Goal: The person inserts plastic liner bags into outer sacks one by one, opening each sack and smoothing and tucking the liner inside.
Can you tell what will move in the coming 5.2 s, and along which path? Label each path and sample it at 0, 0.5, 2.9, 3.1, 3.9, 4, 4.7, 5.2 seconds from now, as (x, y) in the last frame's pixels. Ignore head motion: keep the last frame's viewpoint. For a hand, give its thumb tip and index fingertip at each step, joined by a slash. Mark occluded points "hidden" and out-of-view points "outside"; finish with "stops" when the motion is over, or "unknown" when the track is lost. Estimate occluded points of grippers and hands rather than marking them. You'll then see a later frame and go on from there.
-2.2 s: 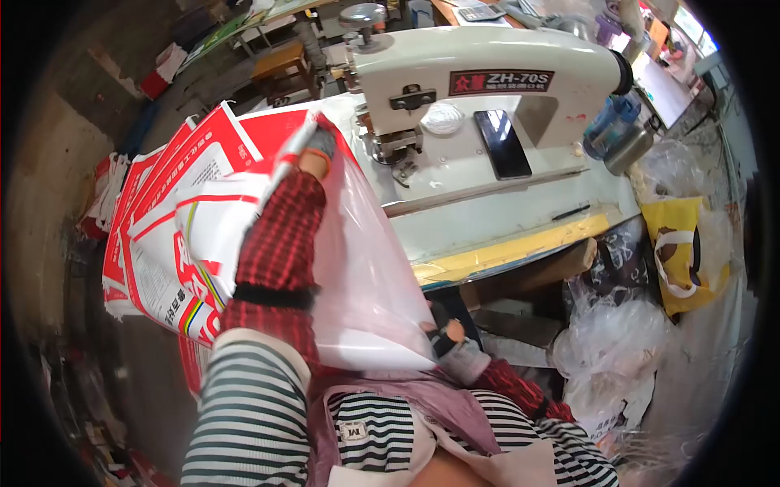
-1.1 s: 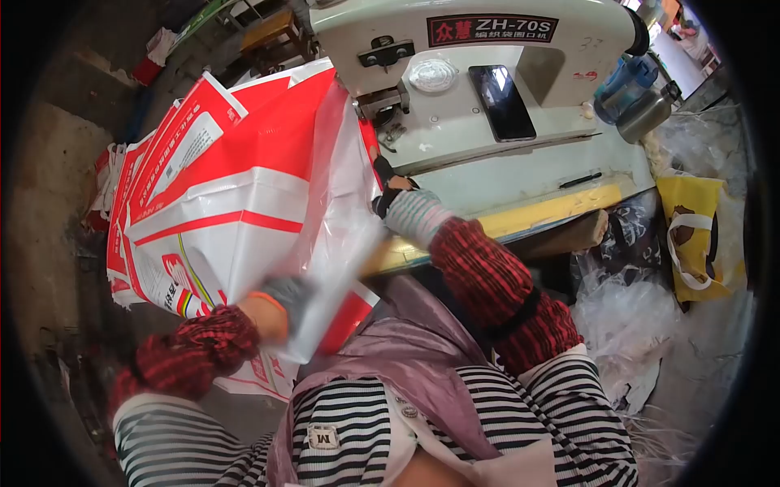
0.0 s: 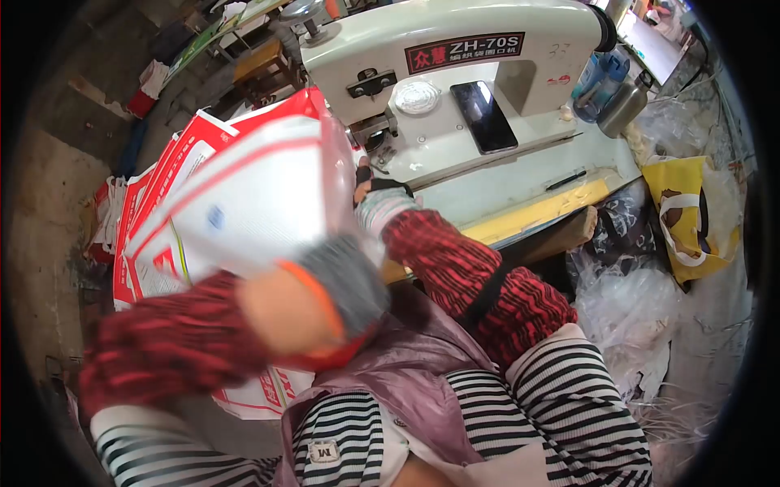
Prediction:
red and white LUXI sack with clear liner: (244, 207) (239, 184) (247, 218) (247, 223) (257, 220) (257, 221) (267, 192) (241, 168)
left hand: (332, 312)/(335, 302) (341, 293)/(354, 270) (361, 279)/(335, 275) (361, 283)/(333, 277) (369, 258)/(360, 241) (370, 257)/(359, 243) (365, 332)/(361, 313) (371, 235)/(370, 228)
right hand: (382, 219)/(380, 211) (378, 220)/(382, 213) (356, 235)/(347, 204) (359, 249)/(348, 243) (381, 300)/(380, 263) (381, 295)/(379, 259) (381, 266)/(382, 265) (365, 212)/(374, 209)

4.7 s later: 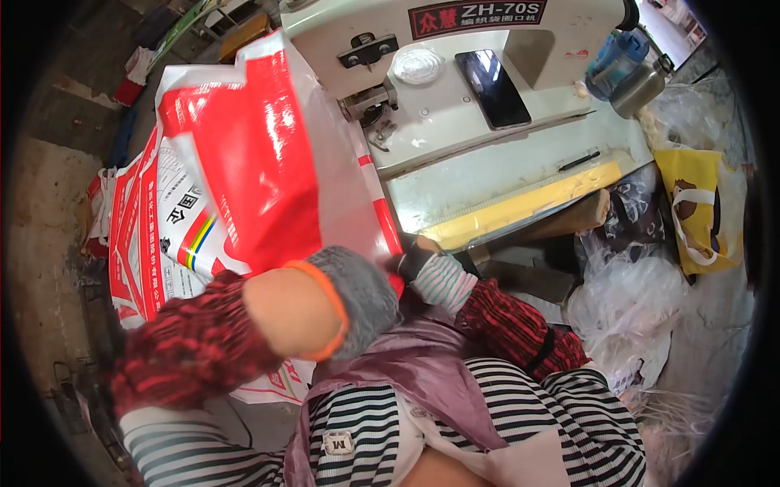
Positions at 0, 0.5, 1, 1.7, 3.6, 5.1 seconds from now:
red and white LUXI sack with clear liner: (250, 183) (222, 154) (178, 183) (113, 198) (248, 391) (272, 372)
red and white LUXI sack with clear liner: hidden (219, 319) (219, 319) (219, 319) (219, 319) (199, 292)
left hand: (368, 340)/(363, 317) (370, 223)/(369, 214) (356, 206)/(352, 186) unknown
right hand: (383, 258)/(384, 255) (363, 195)/(373, 190) (279, 145)/(277, 135) (403, 246)/(392, 224) (289, 349)/(291, 344) (331, 315)/(316, 290)

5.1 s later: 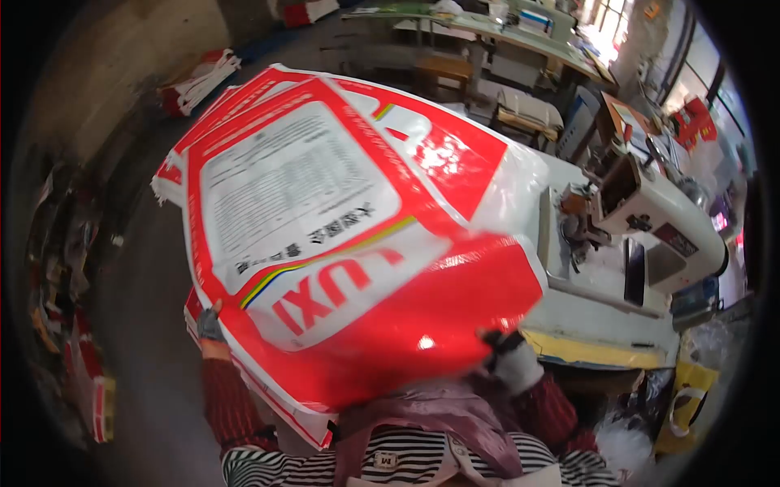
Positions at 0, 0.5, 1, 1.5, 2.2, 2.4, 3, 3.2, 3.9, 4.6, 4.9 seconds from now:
red and white LUXI sack with clear liner: (335, 250) (378, 186) (384, 197) (392, 181) (411, 217) (402, 217) (395, 229) (361, 227) (325, 262) (343, 270) (396, 261)
left hand: (217, 295)/(220, 288) (267, 210)/(267, 212) (382, 220)/(374, 215) (413, 140)/(414, 155) (366, 326)/(369, 319) (370, 328)/(379, 318) (341, 401)/(358, 383) (362, 408)/(355, 380) (313, 422)/(282, 388) (151, 398)/(172, 394) (210, 159)/(192, 165)
right hand: (477, 363)/(481, 336) (514, 254)/(512, 244) (505, 290)/(500, 278) (499, 305)/(498, 298) (568, 263)/(574, 258) (620, 247)/(633, 241) (581, 217)/(579, 197) (547, 238)/(539, 223) (508, 334)/(498, 320) (518, 347)/(511, 334) (543, 350)/(542, 338)

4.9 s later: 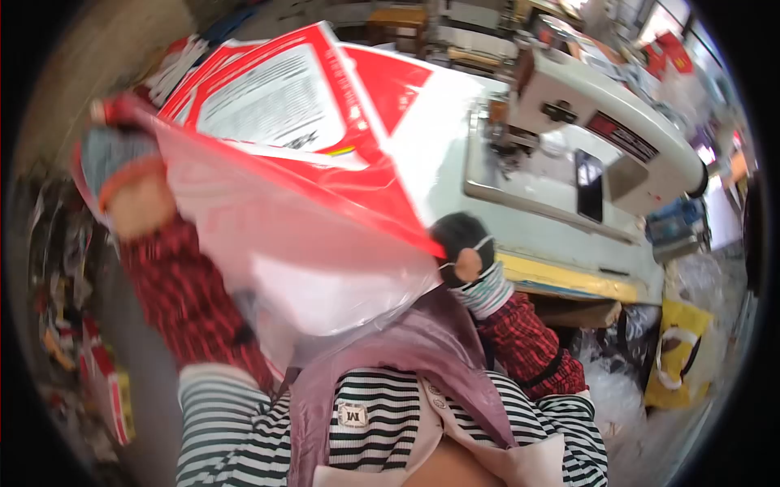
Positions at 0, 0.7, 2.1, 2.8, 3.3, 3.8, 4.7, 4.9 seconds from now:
red and white LUXI sack with clear liner: (299, 177) (365, 145) (384, 144) (407, 106) (441, 97) (440, 91) (402, 114) (380, 134)
left hand: (135, 116)/(127, 123) (458, 79)/(456, 78) (441, 298)/(440, 274) (463, 240)/(461, 236) (468, 241)/(471, 232) (508, 249)/(500, 239) (474, 316)/(467, 309) (439, 257)/(437, 253)
right hand: (440, 248)/(435, 232) (476, 290)/(468, 296) (489, 226)/(496, 188) (477, 228)/(479, 219) (488, 228)/(492, 211) (475, 235)/(479, 231) (487, 206)/(491, 204) (475, 230)/(477, 217)

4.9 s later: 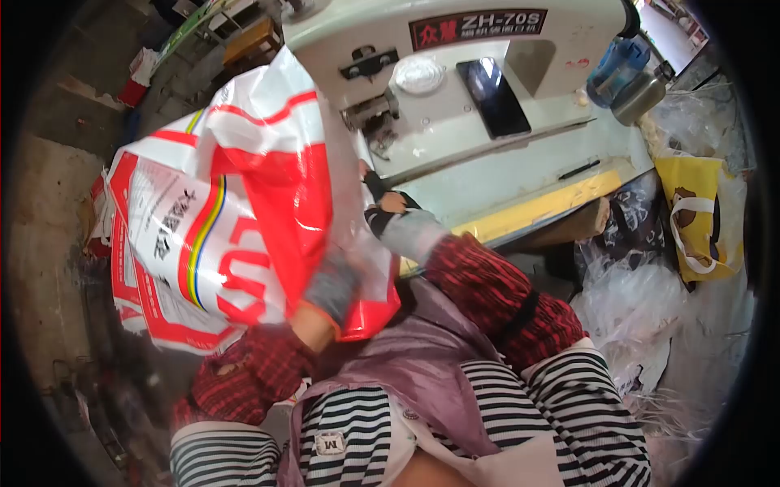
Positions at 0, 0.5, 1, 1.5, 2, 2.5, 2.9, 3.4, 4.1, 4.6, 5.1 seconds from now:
red and white LUXI sack with clear liner: (238, 213) (239, 221) (233, 233) (239, 229) (242, 231) (249, 215) (240, 192) (189, 156) (126, 256) (59, 321) (223, 297)
left hand: (365, 280)/(363, 275) (336, 298)/(327, 271) (350, 300)/(326, 275) (350, 260)/(351, 233) (372, 255)/(359, 238) (401, 339)/(386, 318) (381, 300)/(385, 288) (332, 139)/(323, 132) (126, 245)/(151, 213) (84, 383)/(87, 378) (176, 385)/(184, 386)
right hand: (383, 234)/(381, 216) (382, 304)/(378, 284) (345, 254)/(340, 242) (378, 292)/(381, 262) (389, 300)/(384, 269) (383, 263)/(390, 262) (370, 216)/(376, 211) (369, 197)/(367, 202) (373, 241)/(365, 219) (355, 247)/(331, 234) (299, 321)/(293, 312)

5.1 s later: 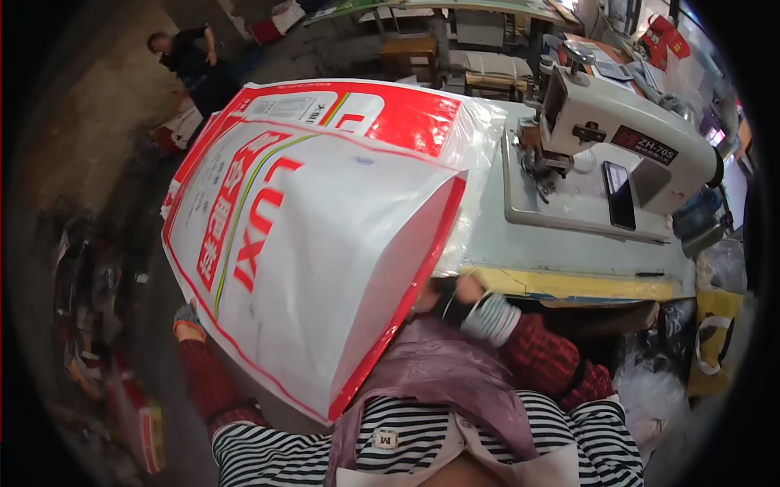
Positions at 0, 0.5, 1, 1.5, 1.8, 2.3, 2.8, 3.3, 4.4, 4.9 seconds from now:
red and white LUXI sack with clear liner: (299, 243) (278, 234) (284, 231) (256, 275) (249, 344) (284, 322) (270, 316) (267, 295) stops
red and white LUXI sack with clear liner: (353, 116) (353, 116) (353, 116) (353, 116) (353, 116) (353, 116) (353, 116) (353, 116) (333, 167) (323, 162)
left hand: (192, 291)/(198, 298) (277, 216)/(254, 208) (229, 304)/(213, 302) (301, 416)/(296, 413) (295, 452)/(292, 455) (312, 417)/(315, 421) (280, 341)/(269, 339) (416, 195)/(411, 186) (430, 189)/(427, 198) (364, 172)/(358, 168)
right hand: (440, 288)/(433, 278) (473, 188)/(456, 178) (488, 221)/(483, 213) (415, 276)/(412, 263) (344, 336)/(344, 323) (378, 309)/(381, 302) (398, 322)/(402, 318) (447, 321)/(448, 319) (469, 184)/(461, 187) (456, 189)/(456, 194)

